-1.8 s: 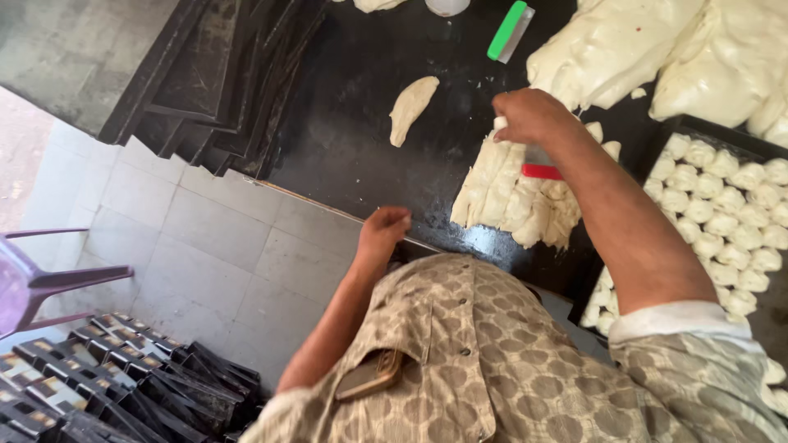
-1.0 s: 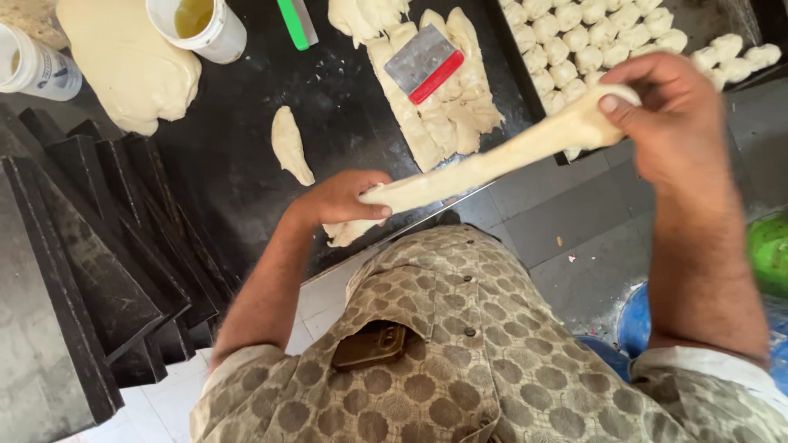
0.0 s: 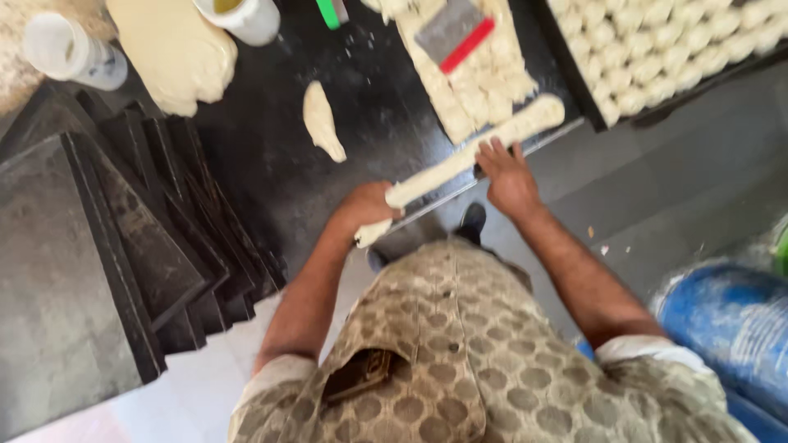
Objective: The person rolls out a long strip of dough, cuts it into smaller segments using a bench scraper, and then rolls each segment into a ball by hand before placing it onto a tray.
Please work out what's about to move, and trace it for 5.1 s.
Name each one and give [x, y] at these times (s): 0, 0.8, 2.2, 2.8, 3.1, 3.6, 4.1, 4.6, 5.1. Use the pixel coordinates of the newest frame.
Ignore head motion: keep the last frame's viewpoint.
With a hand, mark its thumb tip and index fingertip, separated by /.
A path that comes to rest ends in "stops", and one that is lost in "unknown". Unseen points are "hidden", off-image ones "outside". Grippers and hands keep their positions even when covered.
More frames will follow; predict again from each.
red-handled bench scraper: [454, 33] [454, 33] outside [384, 199] [418, 186] [428, 180] [420, 163] [456, 145] [534, 125]
long dough strip: [459, 162] [438, 167] [406, 213] [406, 213] [406, 213] [406, 213] [406, 213] hidden hidden
small dough piece: hidden hidden hidden hidden [178, 295] [178, 295] [178, 295] [178, 295] [232, 270]
left hand: [399, 214]/[393, 194] [389, 207]/[390, 186] [312, 294]/[298, 286] [317, 263]/[307, 252] [306, 265]/[297, 255] [304, 258]/[295, 248] [309, 257]/[300, 247] [302, 254]/[296, 246] [271, 254]/[252, 250]
right hand: [500, 172]/[481, 154] [439, 201]/[417, 186] [509, 38]/[502, 25] [344, 204]/[339, 181] [391, 181]/[388, 160] [409, 173]/[410, 152] [418, 165]/[416, 154] [464, 140]/[461, 131] [557, 95]/[569, 79]

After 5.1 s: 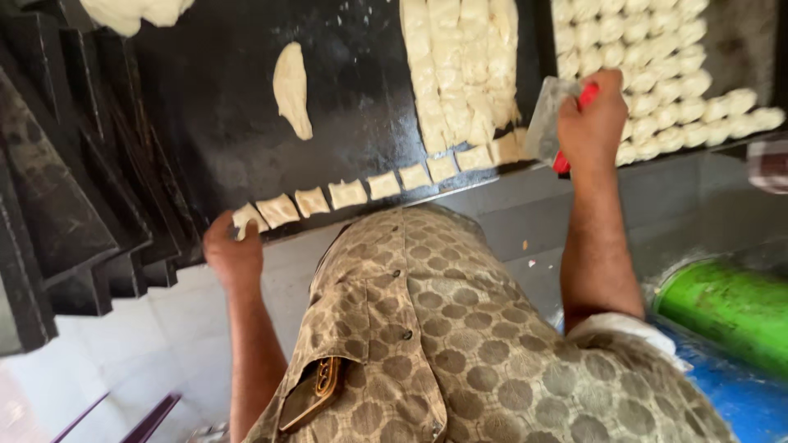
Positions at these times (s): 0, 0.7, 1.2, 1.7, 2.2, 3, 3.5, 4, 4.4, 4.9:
red-handled bench scraper: [558, 122] [393, 54] stops
small dough piece: [249, 220] [246, 268] [257, 326] [305, 294] [285, 275] [291, 260] [327, 221] [432, 209] [425, 224] [418, 211]
small dough piece: [278, 210] [235, 262] hidden hidden hidden hidden hidden hidden hidden hidden
left hand: [252, 220]/[230, 213] [276, 240]/[272, 237] [328, 231]/[329, 219] [368, 206]/[356, 189] [361, 197]/[354, 196] [352, 188]/[329, 166] [367, 177]/[356, 165] [417, 188]/[407, 170] [405, 170]/[404, 152] [435, 185]/[419, 140]
right hand: [573, 101]/[587, 88] [514, 144]/[510, 131] [474, 145]/[469, 138] [497, 108]/[492, 100] [504, 119]/[508, 119] [501, 138]/[499, 129] [436, 197]/[425, 177] [422, 172]/[417, 152] [430, 194]/[420, 184] [433, 169]/[434, 153]

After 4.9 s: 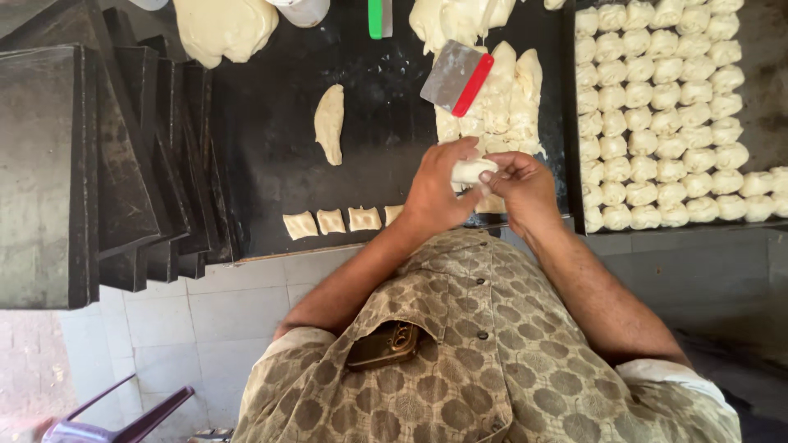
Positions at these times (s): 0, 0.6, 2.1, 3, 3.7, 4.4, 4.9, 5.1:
small dough piece: [473, 172] [519, 247] [490, 173] outside hidden hidden hidden hidden
small dough piece: [299, 225] [299, 225] [299, 225] [353, 211] [511, 194] [506, 183] [512, 186] [533, 179]
left hand: [483, 186]/[474, 141] [429, 171]/[429, 177] [433, 177]/[433, 164] [345, 202]/[335, 208] [485, 206]/[484, 187] [486, 198]/[498, 175] [500, 187]/[499, 174] [501, 182]/[505, 162]
right hand: [483, 175]/[485, 160] [567, 266]/[529, 241] [490, 184]/[493, 160] outside [544, 188]/[535, 182] [498, 187]/[508, 163] [510, 194]/[511, 180] [519, 200]/[522, 187]

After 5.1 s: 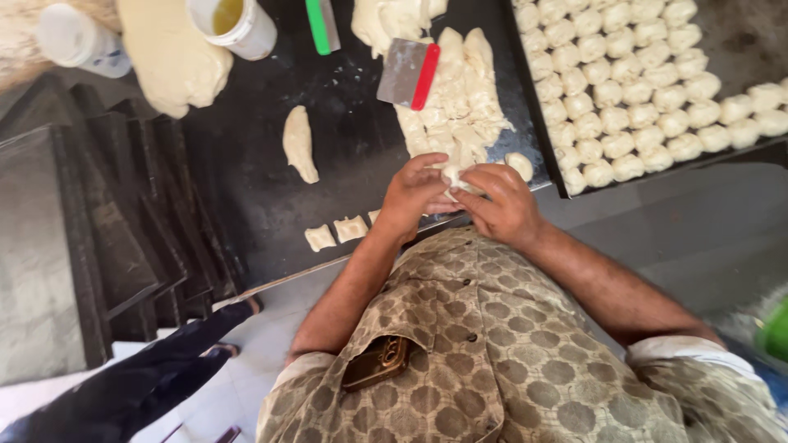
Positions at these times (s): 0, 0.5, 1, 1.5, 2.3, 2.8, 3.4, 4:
small dough piece: [457, 180] [575, 145] outside [712, 83] hidden hidden hidden hidden
small dough piece: [320, 237] [320, 237] [320, 237] [320, 223] [372, 208] [403, 202] [407, 187] [416, 192]
left hand: [444, 183]/[446, 162] [437, 179]/[438, 164] [404, 196]/[404, 190] [326, 222]/[305, 210] [374, 210]/[366, 193] [394, 207]/[390, 192] [402, 193]/[401, 180] [408, 195]/[412, 178]
right hand: [457, 200]/[453, 188] [558, 157]/[572, 136] outside [688, 102]/[682, 106] [473, 140]/[463, 133] [476, 144]/[468, 144] [406, 195]/[401, 175] [418, 201]/[409, 195]

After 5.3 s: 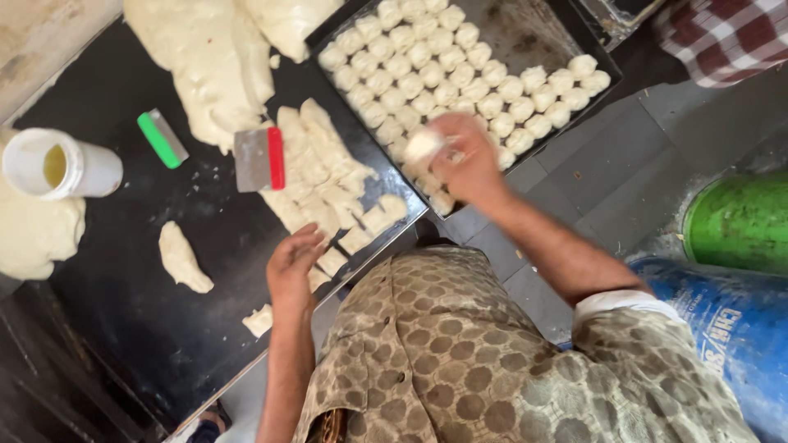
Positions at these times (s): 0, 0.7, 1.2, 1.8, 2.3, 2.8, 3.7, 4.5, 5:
small dough piece: [424, 146] [570, 66] hidden hidden hidden hidden hidden hidden hidden
small dough piece: [259, 321] [259, 321] [258, 314] [290, 289] [300, 271] [289, 275] [296, 266] [291, 268] [299, 272]
left hand: [317, 251]/[315, 239] [270, 300]/[256, 298] [253, 320]/[242, 319] [277, 298]/[268, 291] [297, 284]/[286, 270] [278, 295]/[260, 268] [289, 284]/[257, 259] [283, 295]/[258, 264] [286, 279]/[290, 261]
right hand: [435, 155]/[432, 128] [579, 64]/[582, 70] [346, 211]/[339, 205] [329, 197]/[329, 197] [363, 231]/[356, 228] [288, 273]/[284, 259] [303, 266]/[298, 253] [307, 243]/[310, 243] [300, 297]/[279, 286]

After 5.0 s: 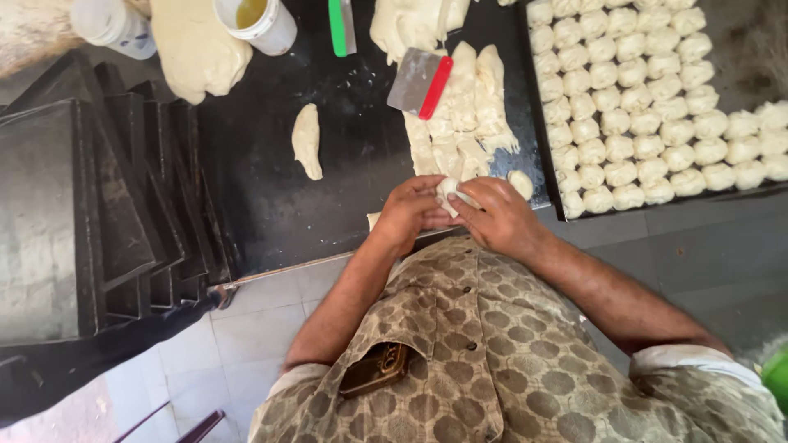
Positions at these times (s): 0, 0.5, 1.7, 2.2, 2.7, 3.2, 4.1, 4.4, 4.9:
small dough piece: [452, 196] [510, 183] hidden hidden hidden hidden hidden hidden hidden
small dough piece: [374, 221] [374, 221] [383, 211] [357, 213] [376, 211] [385, 212] [393, 220] [396, 219] [392, 203]
left hand: [439, 195]/[445, 181] [433, 194]/[435, 182] [391, 214]/[374, 202] [369, 208]/[361, 205] [379, 217]/[372, 205] [387, 216]/[382, 201] [399, 220]/[388, 194] [401, 213]/[405, 193] [401, 210]/[395, 187]
right hand: [457, 218]/[450, 198] [505, 195]/[514, 169] [549, 131]/[550, 126] [463, 129]/[461, 125] [500, 117]/[492, 109] [494, 139]/[493, 139] [408, 204]/[410, 191] [406, 235]/[397, 216] [425, 197]/[420, 185]

